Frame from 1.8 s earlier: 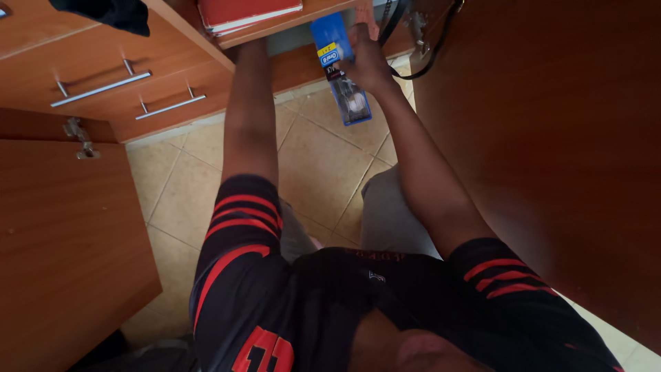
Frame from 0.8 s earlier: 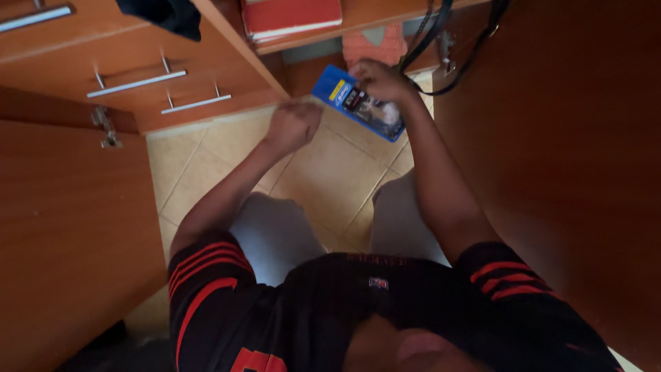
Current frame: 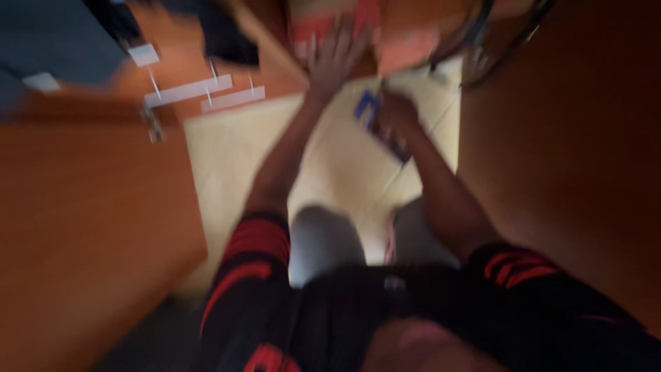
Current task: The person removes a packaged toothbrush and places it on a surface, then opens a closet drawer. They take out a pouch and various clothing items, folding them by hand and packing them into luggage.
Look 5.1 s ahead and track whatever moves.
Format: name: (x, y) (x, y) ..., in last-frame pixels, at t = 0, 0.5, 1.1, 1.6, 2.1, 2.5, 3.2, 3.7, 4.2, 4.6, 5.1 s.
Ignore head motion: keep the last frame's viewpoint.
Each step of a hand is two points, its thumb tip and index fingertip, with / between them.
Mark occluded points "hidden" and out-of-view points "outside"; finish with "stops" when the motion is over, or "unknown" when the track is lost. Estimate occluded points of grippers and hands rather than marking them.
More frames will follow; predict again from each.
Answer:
blue toothbrush package: (381, 128) (372, 151) (364, 156) (332, 253) outside outside outside outside outside outside outside
left hand: (352, 49)/(362, 28) (349, 80)/(353, 60) (347, 175)/(342, 166) (333, 284)/(321, 259) outside outside outside outside/(288, 335) outside outside outside
right hand: (382, 120)/(374, 101) (374, 149)/(378, 130) (380, 149)/(382, 141) (351, 218)/(340, 204) (326, 315)/(314, 277) (318, 364)/(297, 315) outside (316, 330)/(322, 284) (297, 361)/(291, 331) outside/(280, 368) outside

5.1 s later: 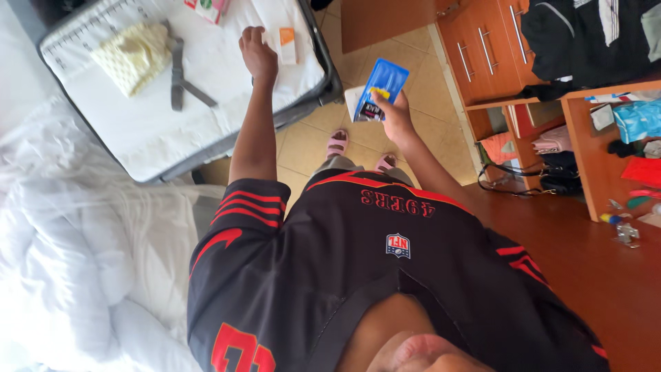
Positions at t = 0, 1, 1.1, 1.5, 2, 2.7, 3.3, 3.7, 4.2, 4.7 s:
blue toothbrush package: (379, 91) (374, 96) (374, 103) (372, 114) (360, 108) (162, 141) (85, 161) (72, 177) stops
small orange and white box: (288, 45) (288, 45) (288, 45) (288, 45) (288, 45) (288, 45) (288, 45) (288, 45) (288, 45) (197, 73)
left hand: (264, 44)/(263, 30) (361, 101)/(367, 84) (360, 109)/(370, 95) (359, 114)/(365, 107) (372, 121)/(349, 98) (222, 112)/(197, 120) (187, 152)/(156, 141) (173, 145)/(164, 149) (258, 77)/(240, 59) (224, 82)/(207, 63)
right hand: (375, 94)/(378, 84) (380, 95)/(376, 83) (380, 99)/(378, 89) (379, 107)/(375, 100) (375, 96)/(373, 95) (356, 121)/(350, 111) (358, 117)/(355, 110) (356, 114)/(351, 109) (352, 110)/(348, 106) (366, 101)/(362, 97)

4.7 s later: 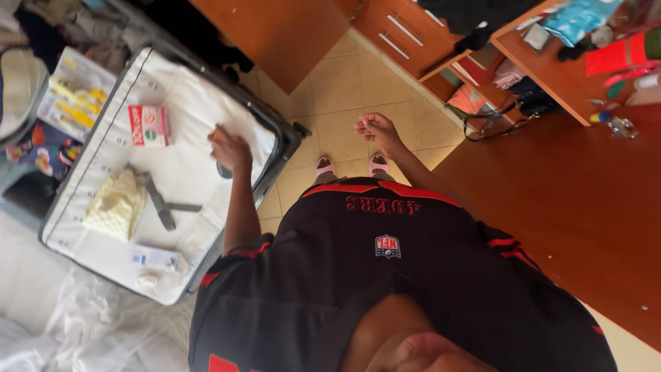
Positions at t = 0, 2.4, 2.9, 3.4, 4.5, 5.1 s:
wooden drawer with metal handle: (426, 14) (426, 14) (426, 14) (426, 14) outside outside

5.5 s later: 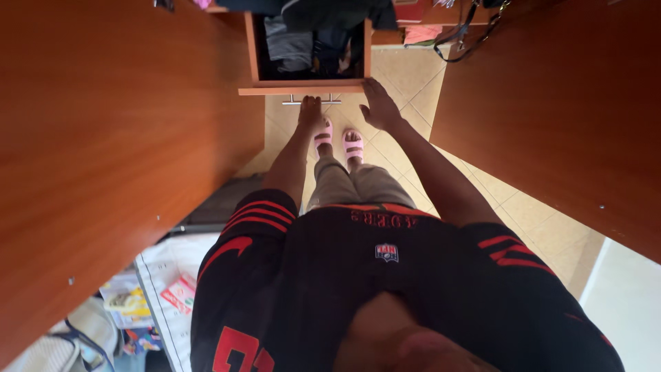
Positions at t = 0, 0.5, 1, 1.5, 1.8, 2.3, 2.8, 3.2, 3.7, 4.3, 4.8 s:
wooden drawer with metal handle: (310, 57) (317, 129) (329, 167) stops
folded gray striped clothes: (289, 46) (289, 46) (289, 46) (298, 101) (300, 109) (327, 109) (343, 113) (346, 110) (331, 112) (353, 114) (358, 121)
left hand: (326, 120)/(317, 94) (335, 166)/(330, 144) (336, 162)/(336, 158) (308, 113)/(280, 114) (314, 113)/(292, 101) (323, 118)/(321, 99) (333, 124)/(333, 99) (321, 117)/(310, 112) (325, 115)/(333, 103) (344, 125)/(350, 104) (329, 131)/(317, 95)
right hand: (363, 107)/(364, 83) (363, 166)/(357, 141) (362, 169)/(362, 153) (361, 152)/(361, 136) (352, 135)/(355, 128) (336, 133)/(350, 70) (364, 127)/(341, 97) (343, 118)/(346, 91) (338, 135)/(358, 79) (373, 131)/(368, 90) (373, 149)/(366, 102)

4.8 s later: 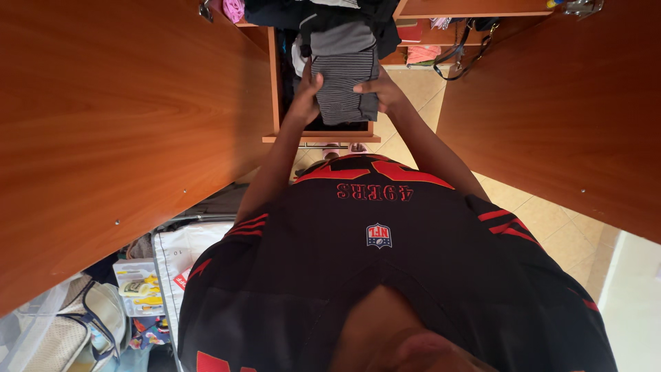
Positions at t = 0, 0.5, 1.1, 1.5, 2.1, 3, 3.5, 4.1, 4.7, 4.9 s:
folded gray striped clothes: (344, 72) (329, 73) (325, 88) (254, 154) (195, 187) (136, 227) stops
dark blue fabric pouch: (331, 60) (331, 60) (331, 60) (331, 60) (331, 60) (331, 60) (243, 81) (247, 86) (233, 102) (243, 105)
left hand: (320, 75)/(311, 59) (323, 82)/(312, 58) (322, 100)/(298, 80) (251, 156)/(231, 151) (204, 191)/(192, 190) (241, 92)/(236, 87) (248, 91)/(247, 96) (244, 116)/(245, 105) (229, 137)/(225, 121) (215, 112)/(193, 90)
right hand: (356, 88)/(351, 53) (339, 88)/(336, 50) (340, 93)/(331, 59) (307, 113)/(295, 101) (284, 118)/(283, 111) (274, 101)/(276, 97) (278, 106)/(279, 100) (277, 73)/(290, 69) (267, 87)/(268, 85) (262, 91)/(259, 84)

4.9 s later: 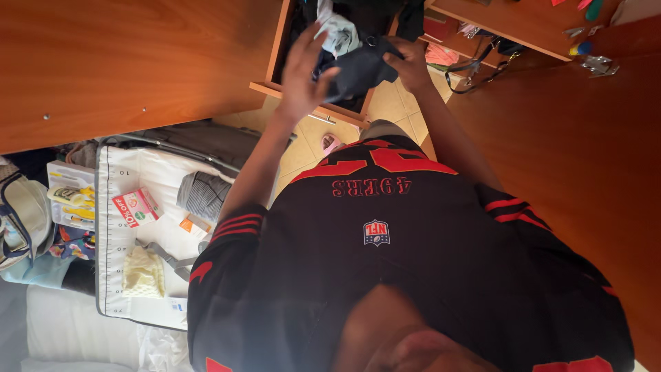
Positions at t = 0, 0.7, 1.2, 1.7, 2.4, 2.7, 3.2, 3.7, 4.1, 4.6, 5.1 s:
dark blue fabric pouch: (359, 68) (357, 76) (356, 71) (368, 70) (362, 82) (351, 86) (347, 92) (340, 82) (356, 97) (352, 83) (361, 91)
black and white socks: outside outside outside outside outside outside outside (462, 39) (428, 70) outside (406, 59)
left hand: (338, 70)/(326, 35) (364, 109)/(360, 67) (360, 101)/(363, 66) (345, 80)/(353, 71) (347, 42)/(345, 28) (329, 30)/(319, 19) (320, 20)/(327, 17) (397, 100)/(405, 97) (378, 95)/(401, 41) (340, 19)/outside (362, 76)/(370, 58)
right hand: (383, 57)/(379, 47) (389, 79)/(385, 73) (375, 88)/(368, 72) (395, 86)/(398, 67) (384, 103)/(389, 89) (377, 107)/(382, 89) (374, 77)/(378, 60) (382, 82)/(389, 59) (388, 67)/(396, 59) (372, 90)/(382, 77) (382, 101)/(387, 92)

